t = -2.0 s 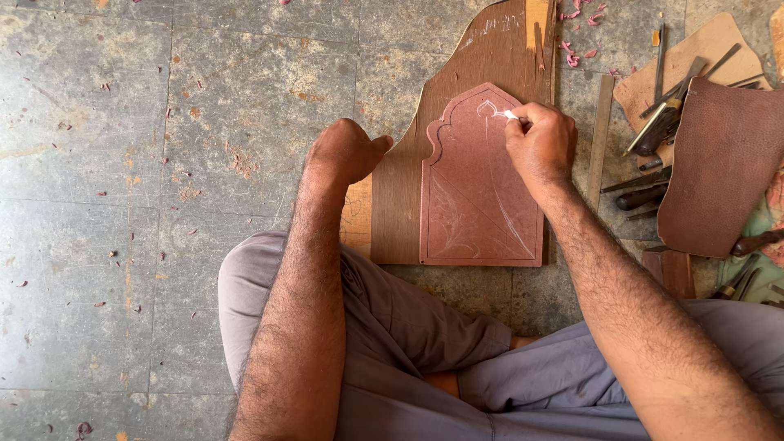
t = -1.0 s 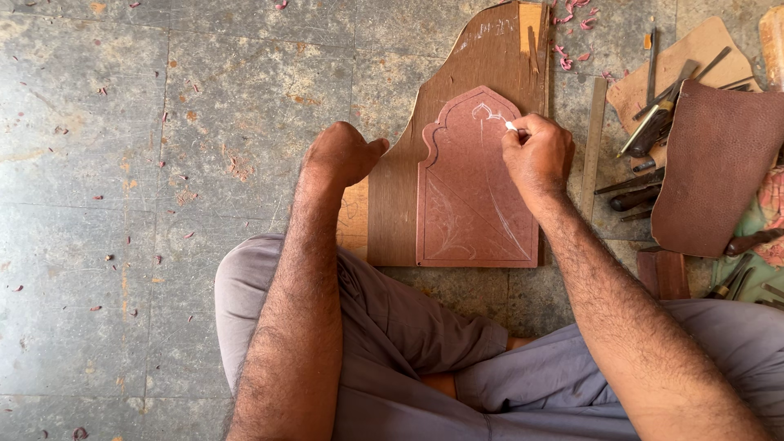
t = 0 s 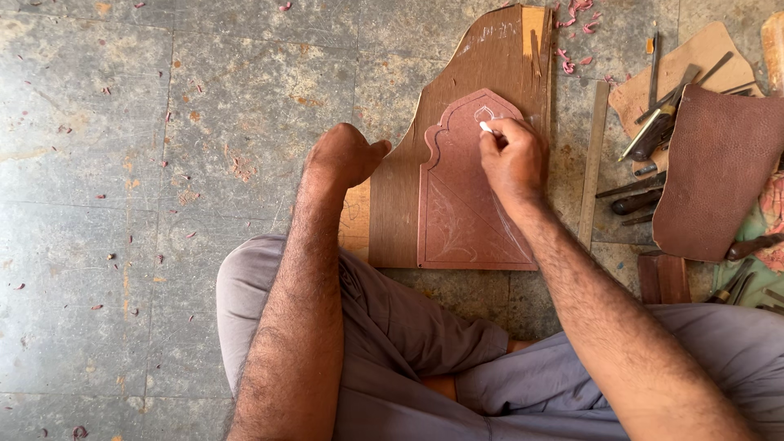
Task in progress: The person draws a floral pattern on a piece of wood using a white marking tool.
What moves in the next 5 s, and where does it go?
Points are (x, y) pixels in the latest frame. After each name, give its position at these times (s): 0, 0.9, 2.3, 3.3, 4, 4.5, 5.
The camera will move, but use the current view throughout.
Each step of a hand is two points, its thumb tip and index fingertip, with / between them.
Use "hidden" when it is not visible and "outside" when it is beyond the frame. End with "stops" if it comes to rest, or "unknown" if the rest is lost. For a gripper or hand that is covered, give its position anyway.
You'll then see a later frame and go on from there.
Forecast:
white chalk stick: (486, 127) (487, 127) (486, 123) (470, 125) (502, 123) (486, 127) (501, 130)
right hand: (487, 132)/(487, 126) (491, 132)/(491, 129) (486, 127)/(487, 123) (472, 130)/(470, 123) (506, 127)/(505, 123) (489, 133)/(489, 127) (503, 133)/(502, 128)

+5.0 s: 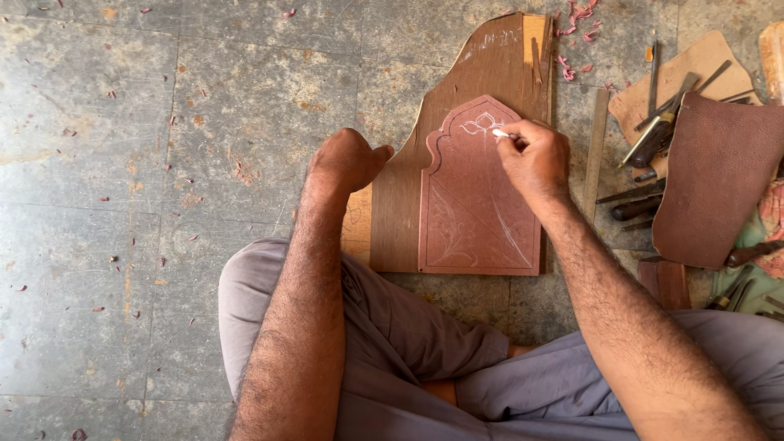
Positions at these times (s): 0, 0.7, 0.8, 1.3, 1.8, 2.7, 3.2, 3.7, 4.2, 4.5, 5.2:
white chalk stick: (501, 134) (498, 140) (489, 140) (476, 137) (479, 147) (494, 142) (508, 135) (498, 145) (516, 143) (499, 131) (511, 147)
right hand: (503, 136)/(502, 131) (499, 144)/(501, 141) (490, 142)/(490, 136) (478, 143)/(477, 137) (482, 153)/(480, 144) (496, 147)/(496, 140) (508, 137)/(508, 132) (501, 150)/(501, 142) (518, 146)/(517, 140) (502, 134)/(500, 128) (513, 154)/(515, 149)

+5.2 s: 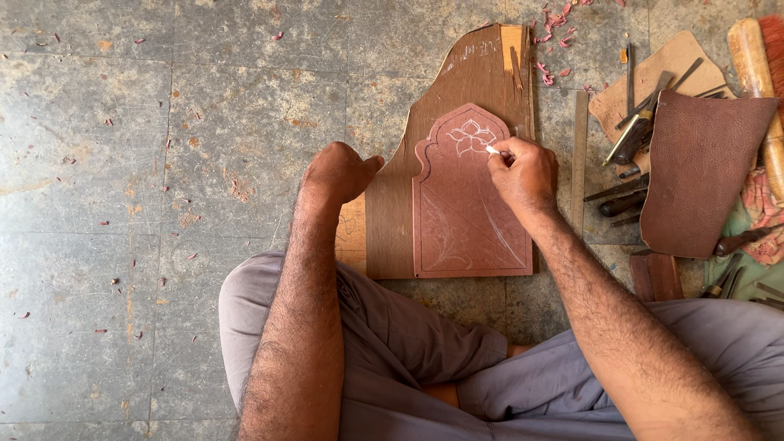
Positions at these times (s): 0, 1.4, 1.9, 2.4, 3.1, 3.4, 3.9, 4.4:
white chalk stick: (492, 151) (490, 153) (487, 137) (489, 158) (464, 154) (465, 154) (478, 147) (495, 152)
right hand: (495, 158)/(497, 153) (492, 157)/(493, 151) (490, 142)/(490, 137) (490, 164)/(492, 162) (465, 161)/(465, 153) (467, 159)/(465, 153) (480, 152)/(480, 148) (495, 155)/(497, 147)

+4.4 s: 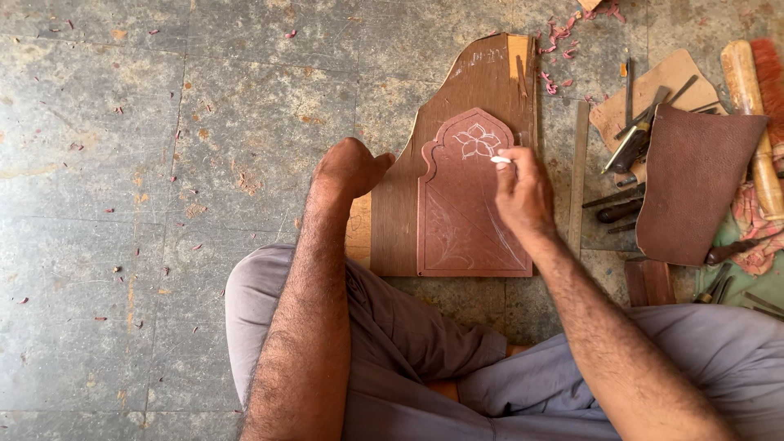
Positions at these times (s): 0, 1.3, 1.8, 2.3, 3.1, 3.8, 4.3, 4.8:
white chalk stick: (501, 159) (496, 163) (484, 154) (495, 162) (529, 194) (529, 219) (530, 217) (520, 213)
right hand: (501, 163)/(503, 155) (497, 169)/(498, 167) (485, 161)/(486, 156) (497, 168)/(499, 162) (532, 200)/(533, 196) (529, 223)/(531, 217) (529, 220)/(529, 216) (520, 219)/(522, 214)

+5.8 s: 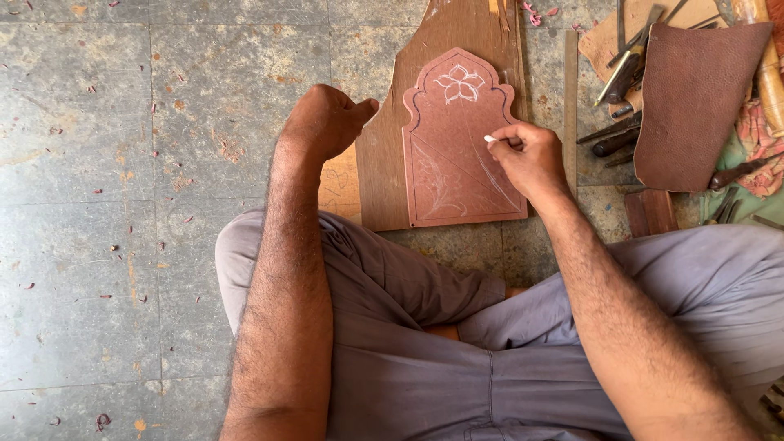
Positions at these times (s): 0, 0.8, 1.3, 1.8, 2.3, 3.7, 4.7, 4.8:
white chalk stick: (491, 140) (462, 99) (469, 119) (471, 98) (470, 123) (476, 141) (478, 142) (474, 131)
right hand: (492, 146)/(495, 142) (464, 103)/(464, 100) (474, 123)/(474, 118) (474, 103)/(476, 99) (476, 126)/(476, 124) (483, 149)/(482, 145) (484, 147)/(484, 144) (477, 134)/(477, 132)

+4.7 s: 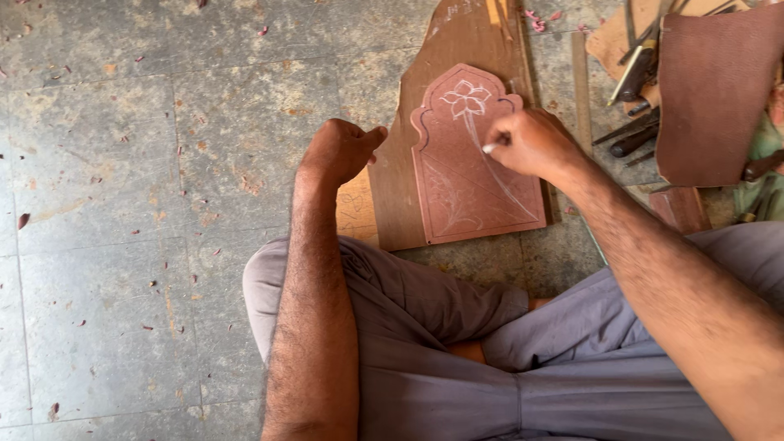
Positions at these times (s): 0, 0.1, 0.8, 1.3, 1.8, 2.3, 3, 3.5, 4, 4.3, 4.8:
white chalk stick: (489, 148) (483, 138) (495, 169) (479, 164) (485, 140) (481, 132) (490, 124) (487, 129) (487, 147) (484, 139) (463, 127)
right hand: (495, 153)/(495, 150) (486, 140)/(487, 138) (498, 175)/(496, 170) (491, 166)/(485, 128) (484, 142)/(484, 141) (481, 135)/(482, 134) (491, 127)/(492, 124) (487, 133)/(488, 129) (486, 152)/(488, 150) (487, 144)/(486, 142) (462, 129)/(463, 127)

